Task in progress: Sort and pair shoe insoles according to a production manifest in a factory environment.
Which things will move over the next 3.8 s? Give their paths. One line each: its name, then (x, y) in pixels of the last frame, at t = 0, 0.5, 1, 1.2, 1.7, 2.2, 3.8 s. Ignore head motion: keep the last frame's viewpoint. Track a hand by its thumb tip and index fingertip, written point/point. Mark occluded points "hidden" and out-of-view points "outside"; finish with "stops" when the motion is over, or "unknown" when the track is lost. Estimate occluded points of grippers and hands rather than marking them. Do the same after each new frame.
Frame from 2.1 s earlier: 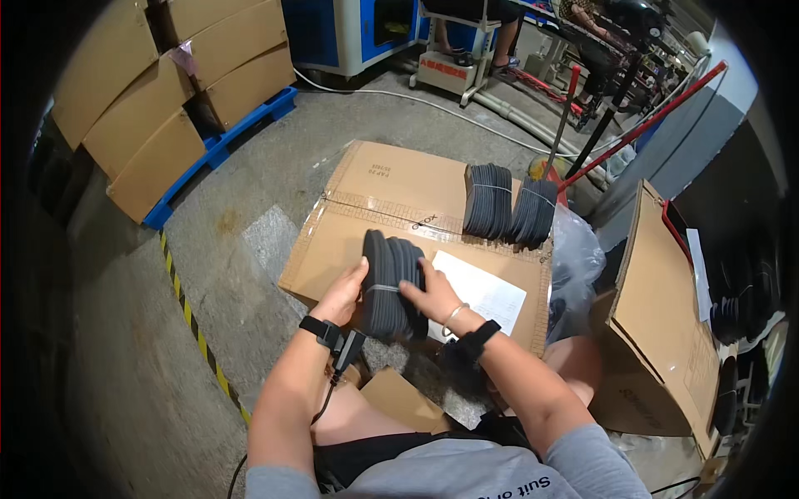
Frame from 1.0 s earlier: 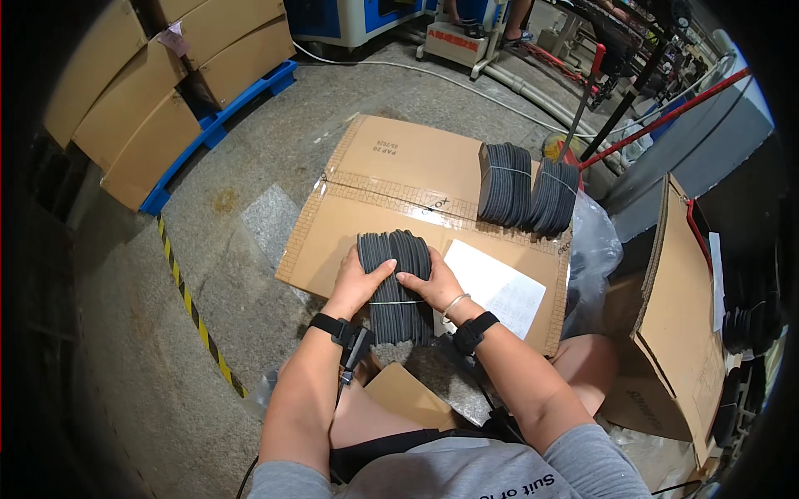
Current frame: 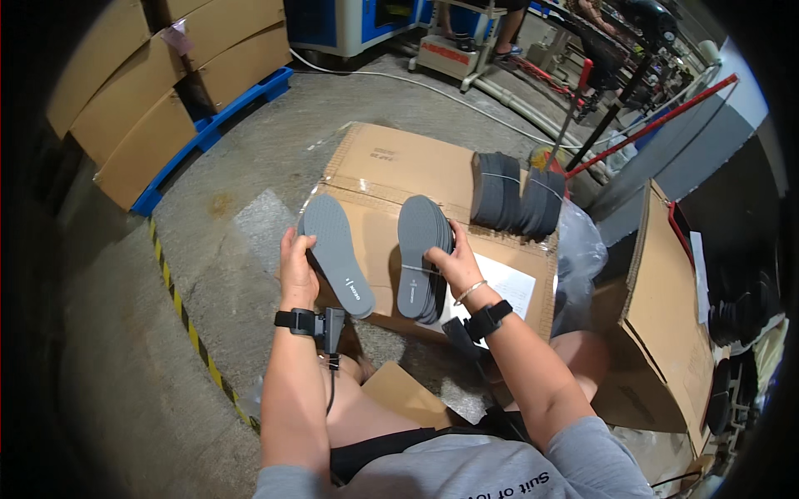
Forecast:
tied bundle of gray insoles: (422, 257) (557, 272) (535, 281) (541, 273) (544, 281) stops
loose stack of gray insoles: (335, 254) (377, 279) (375, 282) (376, 281) (384, 280) (420, 279) (420, 279)
white label sheet: (502, 294) (502, 294) (502, 294) (502, 294) (492, 256) (431, 321) (496, 361)
left hand: (309, 237)/(293, 227) (366, 253)/(361, 243) (366, 263)/(363, 262) (368, 262)/(362, 262) (380, 272)/(370, 265) (346, 254)/(378, 254) (402, 321)/(395, 305)
right hand: (427, 251)/(448, 220) (567, 268)/(567, 254) (542, 274)/(538, 269) (530, 283)/(547, 261) (503, 316)/(495, 282) (451, 356)/(430, 331) (537, 337)/(539, 314)

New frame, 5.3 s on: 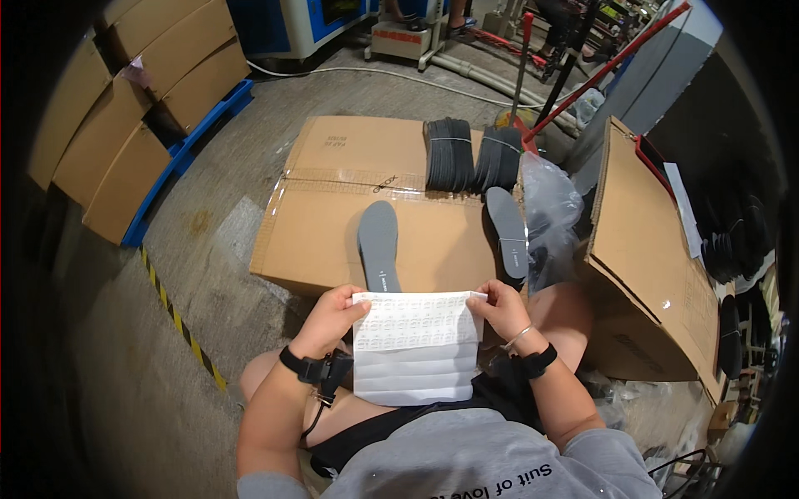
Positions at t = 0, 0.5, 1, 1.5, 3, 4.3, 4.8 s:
white label sheet: (416, 344) (417, 321) (404, 315) (415, 323) (414, 346) (391, 342) (398, 342)
left hand: (368, 303)/(372, 299) (379, 305)/(385, 302) (360, 298)/(365, 295) (374, 306)/(379, 305) (383, 345)/(406, 332) (379, 346)/(401, 333) (389, 340)/(398, 331)
right hand: (468, 300)/(475, 296) (407, 309)/(411, 299) (447, 304)/(447, 298) (450, 301)/(448, 288) (389, 275)/(396, 272) (379, 288)/(382, 275) (372, 278)/(388, 249)

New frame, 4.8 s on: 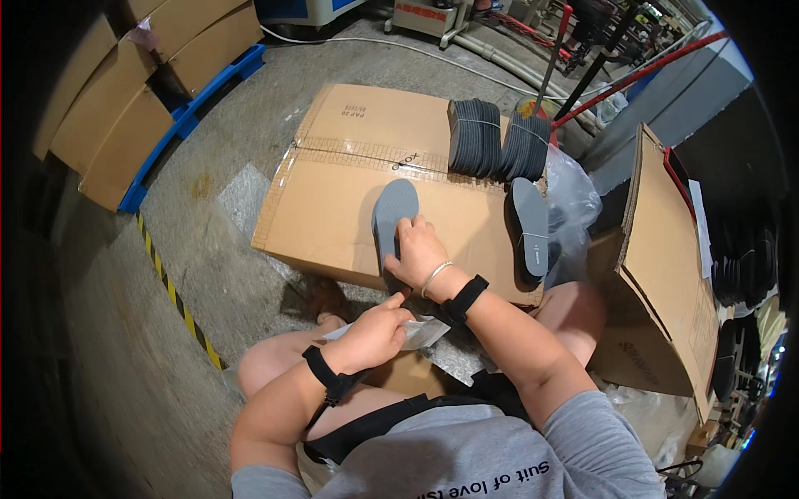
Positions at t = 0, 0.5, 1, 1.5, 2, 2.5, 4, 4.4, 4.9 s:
gray insole: (397, 230) (398, 229) (478, 230) stops
gray insole: hidden hidden (397, 236) (397, 236) (397, 236) (397, 236) (397, 231) (456, 231) (456, 231)
left hand: (400, 330)/(410, 321) (403, 327)/(402, 322) (394, 312)/(407, 305) (389, 298)/(403, 302) (409, 327)/(418, 322) (407, 328)/(414, 323) (405, 326)/(407, 326) (386, 298)/(399, 301) (391, 312)/(399, 309)
right hand: (385, 261)/(404, 231) (390, 254)/(409, 227) (415, 310)/(414, 297) (410, 310)/(413, 305) (399, 264)/(405, 261) (395, 265)/(397, 262) (385, 257)/(406, 242) (429, 292)/(436, 264) (414, 308)/(413, 301)

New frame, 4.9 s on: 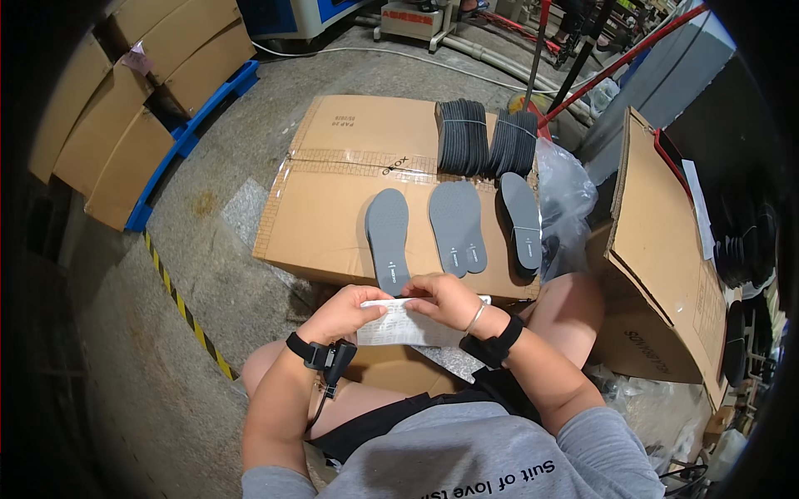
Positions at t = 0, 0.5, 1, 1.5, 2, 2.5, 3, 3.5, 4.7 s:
white label sheet: (409, 324) (414, 328) (417, 329) (408, 334) (404, 339) (405, 339) (405, 340) (414, 339) (408, 328)
gray insole: (388, 241) (388, 241) (388, 241) (388, 241) (388, 241) (388, 241) (388, 241) (430, 216) (449, 222)
left hand: (387, 312)/(395, 308) (380, 308)/(393, 304) (384, 311)/(397, 305) (386, 315)/(399, 309) (389, 326)/(399, 298) (384, 327)/(394, 294) (386, 325)/(396, 292) (383, 321)/(398, 312) (387, 306)/(398, 306)
right hand: (408, 306)/(408, 299) (408, 315)/(400, 301) (407, 314)/(402, 301) (410, 296)/(411, 290) (388, 272)/(392, 268) (390, 271)/(391, 267) (385, 268)/(388, 253) (421, 248)/(434, 228) (407, 306)/(405, 297)

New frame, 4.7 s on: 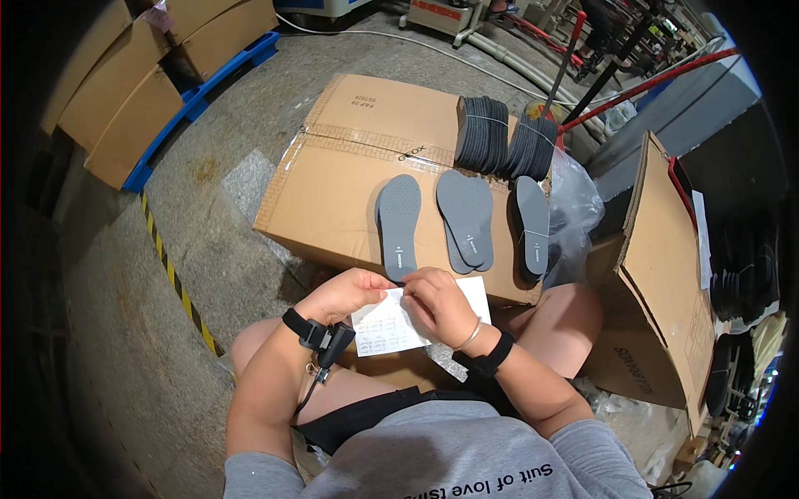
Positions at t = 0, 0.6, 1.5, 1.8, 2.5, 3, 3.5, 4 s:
gray insole: (398, 228) (398, 228) (398, 228) (398, 228) (398, 228) (399, 225) (457, 210) (457, 210)
left hand: (389, 295)/(400, 297) (379, 292)/(391, 279) (382, 315)/(394, 285) (385, 314)/(394, 283) (375, 315)/(392, 282) (384, 308)/(395, 283) (381, 293)/(391, 287) (387, 289)/(388, 283)
right hand: (411, 297)/(410, 288) (425, 248)/(428, 246) (394, 253)/(399, 252) (393, 255)/(398, 254) (393, 256)/(398, 252) (391, 247)/(404, 226) (433, 256)/(442, 232) (414, 289)/(415, 284)

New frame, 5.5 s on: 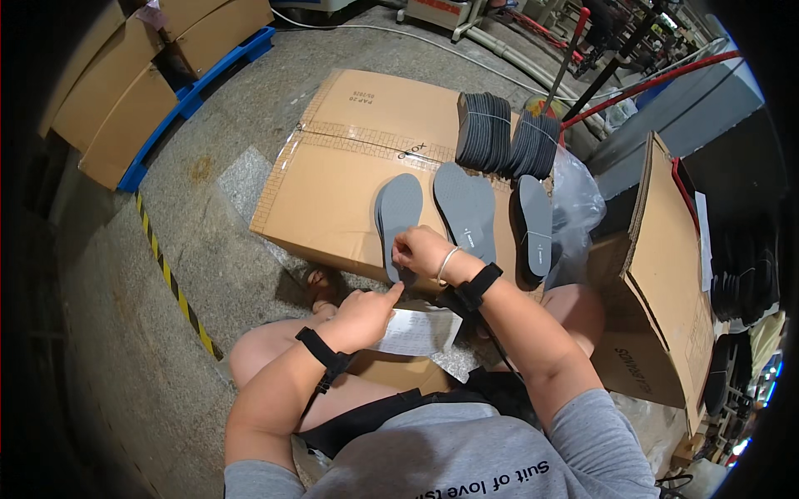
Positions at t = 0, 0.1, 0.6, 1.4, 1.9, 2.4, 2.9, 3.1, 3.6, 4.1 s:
left hand: (391, 314)/(399, 288) (390, 314)/(398, 287) (387, 311)/(391, 276) (384, 298)/(390, 292) (393, 294)/(391, 291) (393, 294)/(391, 293) (392, 313)/(397, 288) stops
right hand: (396, 258)/(399, 255) (396, 258)/(398, 256) (391, 258)/(400, 247) (425, 286)/(431, 264) (411, 296)/(409, 286) (414, 304)/(409, 294) (398, 259)/(404, 256) (395, 261)/(401, 259) (395, 261)/(400, 256) (391, 254)/(407, 233)

